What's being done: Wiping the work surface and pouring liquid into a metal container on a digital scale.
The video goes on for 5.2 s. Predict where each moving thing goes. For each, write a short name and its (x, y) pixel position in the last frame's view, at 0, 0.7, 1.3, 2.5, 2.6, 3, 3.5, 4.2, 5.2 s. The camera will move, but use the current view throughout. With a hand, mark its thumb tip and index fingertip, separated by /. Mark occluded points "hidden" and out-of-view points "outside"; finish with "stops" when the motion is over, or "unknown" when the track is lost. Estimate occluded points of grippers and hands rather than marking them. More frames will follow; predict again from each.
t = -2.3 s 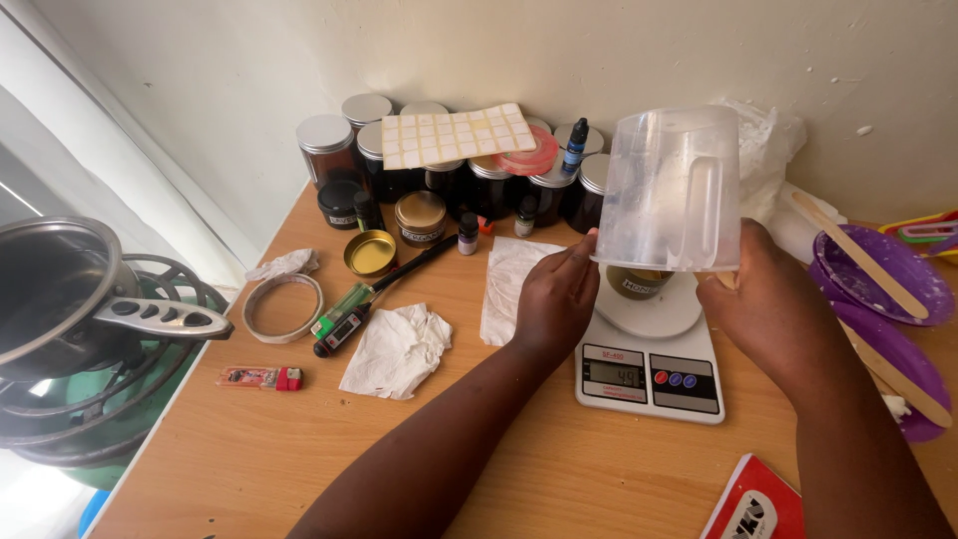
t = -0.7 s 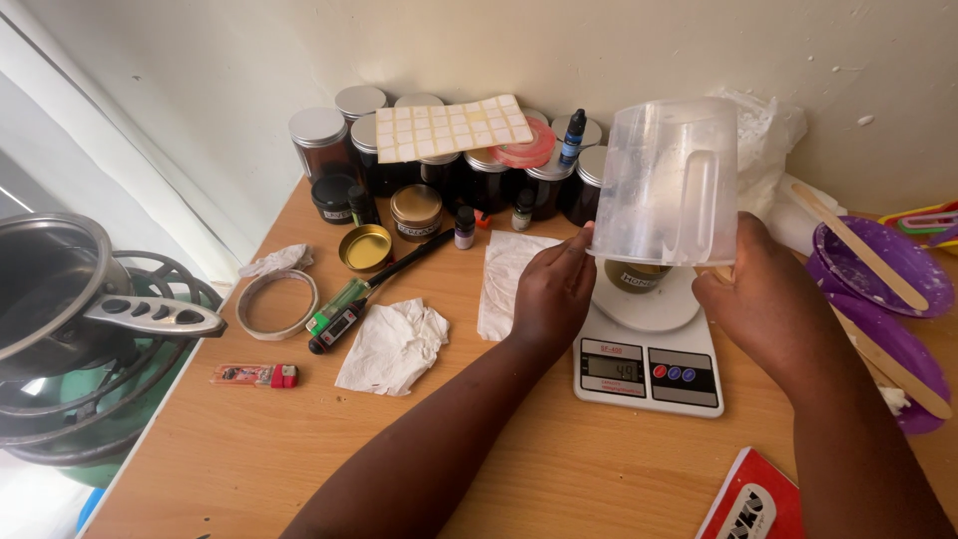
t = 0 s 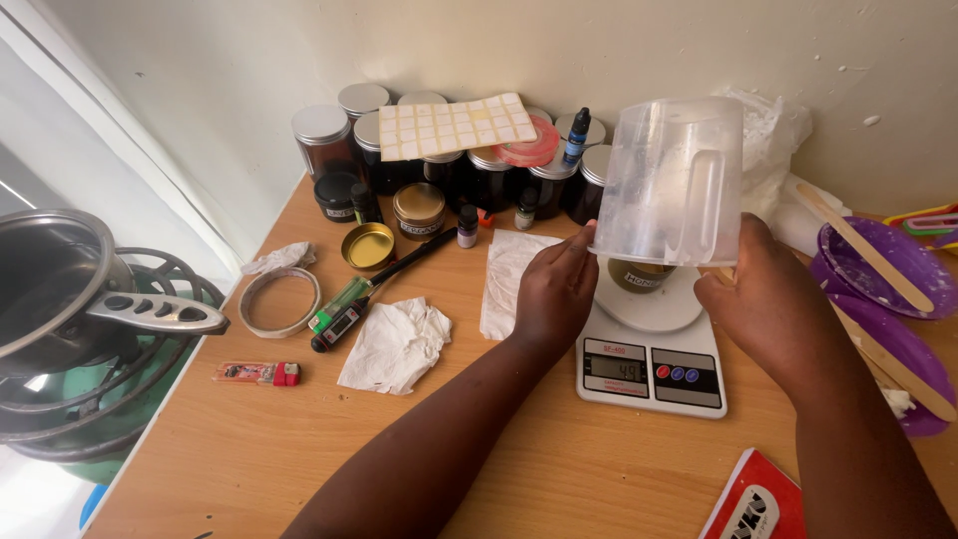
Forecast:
right hand: (708, 283)/(717, 249) (706, 277)/(723, 248) (707, 285)/(726, 253) (705, 283)/(723, 254) (706, 283)/(722, 253) (706, 284)/(727, 259) (709, 285)/(723, 260) (712, 285)/(731, 258) (707, 283)/(732, 264)

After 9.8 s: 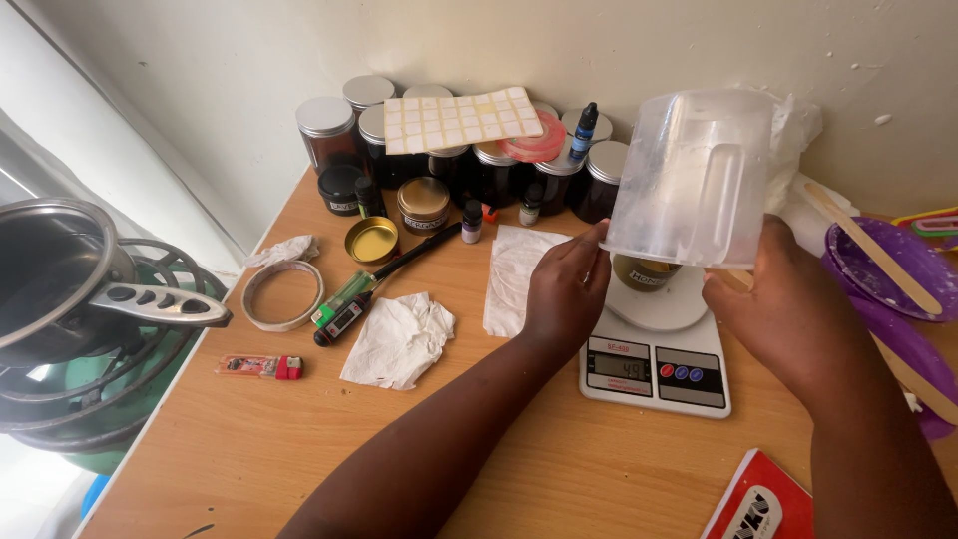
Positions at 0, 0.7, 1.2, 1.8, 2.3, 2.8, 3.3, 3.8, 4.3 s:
clear plastic measuring jug: (693, 180) (686, 184) (685, 185) (683, 186) (736, 131) (688, 95) (678, 145) (675, 150) (670, 154)
left hand: (603, 253)/(604, 221) (596, 252)/(598, 220) (593, 252)/(598, 221) (596, 252)/(597, 221) (622, 217)/(628, 184) (604, 194)/(605, 163) (604, 231)/(600, 199) (599, 236)/(594, 205) (594, 238)/(592, 209)
right hand: (710, 278)/(729, 237) (701, 282)/(731, 251) (699, 281)/(733, 260) (698, 283)/(735, 253) (739, 247)/(775, 163) (726, 218)/(790, 107) (723, 245)/(758, 150) (718, 252)/(750, 157) (707, 257)/(744, 167)

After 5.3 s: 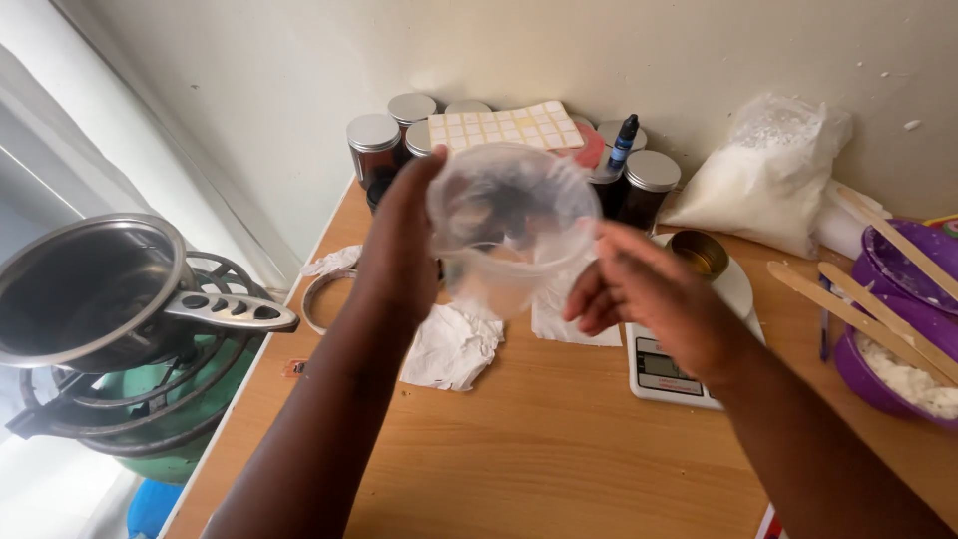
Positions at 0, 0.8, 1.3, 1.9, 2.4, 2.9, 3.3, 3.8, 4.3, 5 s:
clear plastic measuring jug: (512, 225) (464, 229) (495, 255) (490, 248) stops
crumpled white paper towel: (452, 346) (464, 380) (555, 409) (654, 318) (668, 374) (580, 280) (541, 280) (572, 275) (594, 302) (600, 322)
left hand: (441, 153)/(467, 173) (405, 210)/(433, 163) (449, 211)/(429, 218) (676, 351)/(664, 269) (611, 329)/(673, 363) (526, 271)/(569, 280) (526, 233)/(535, 316) (511, 245)/(603, 243) (720, 386)/(641, 322) (617, 340)/(615, 290)
right hand: (604, 256)/(576, 229) (489, 400)/(447, 382) (567, 407)/(538, 393) (671, 268)/(595, 238) (633, 343)/(620, 343) (587, 407)/(563, 287) (628, 375)/(581, 295) (588, 369)/(581, 295) (616, 278)/(595, 290) (611, 284)/(594, 287)

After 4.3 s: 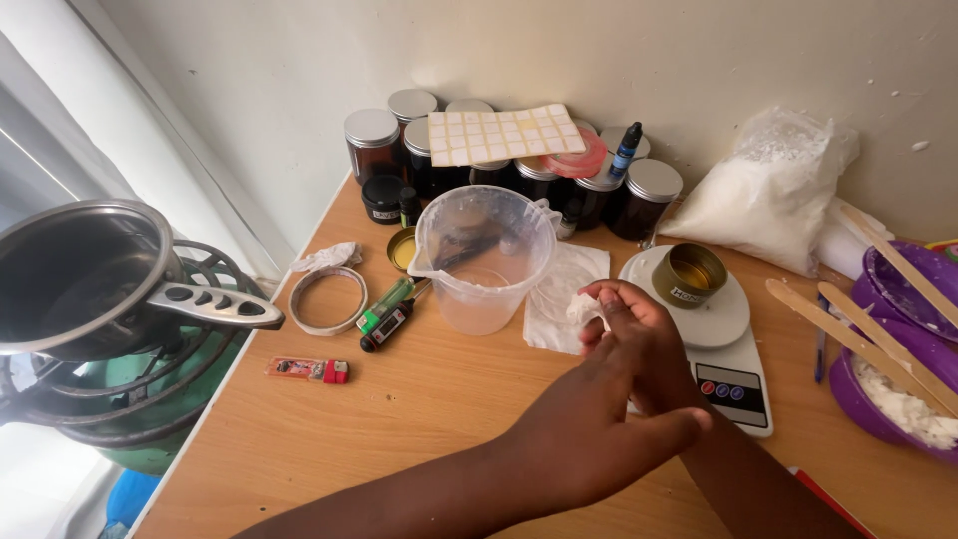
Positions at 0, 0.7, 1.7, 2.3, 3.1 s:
crumpled white paper towel: (584, 311) (588, 332) hidden (512, 326) hidden
open gold metal tin with label: (689, 275) (689, 275) (678, 276) (674, 267) (559, 263)
left hand: (706, 407)/(630, 335) (605, 353)/(605, 300) (526, 367)/(540, 356) (532, 393)/(513, 348) (517, 386)/(525, 366)
right hand: (607, 288)/(586, 299) (602, 294)/(585, 296) (666, 258)/(680, 233) (668, 291)/(662, 240) (555, 289)/(547, 237)

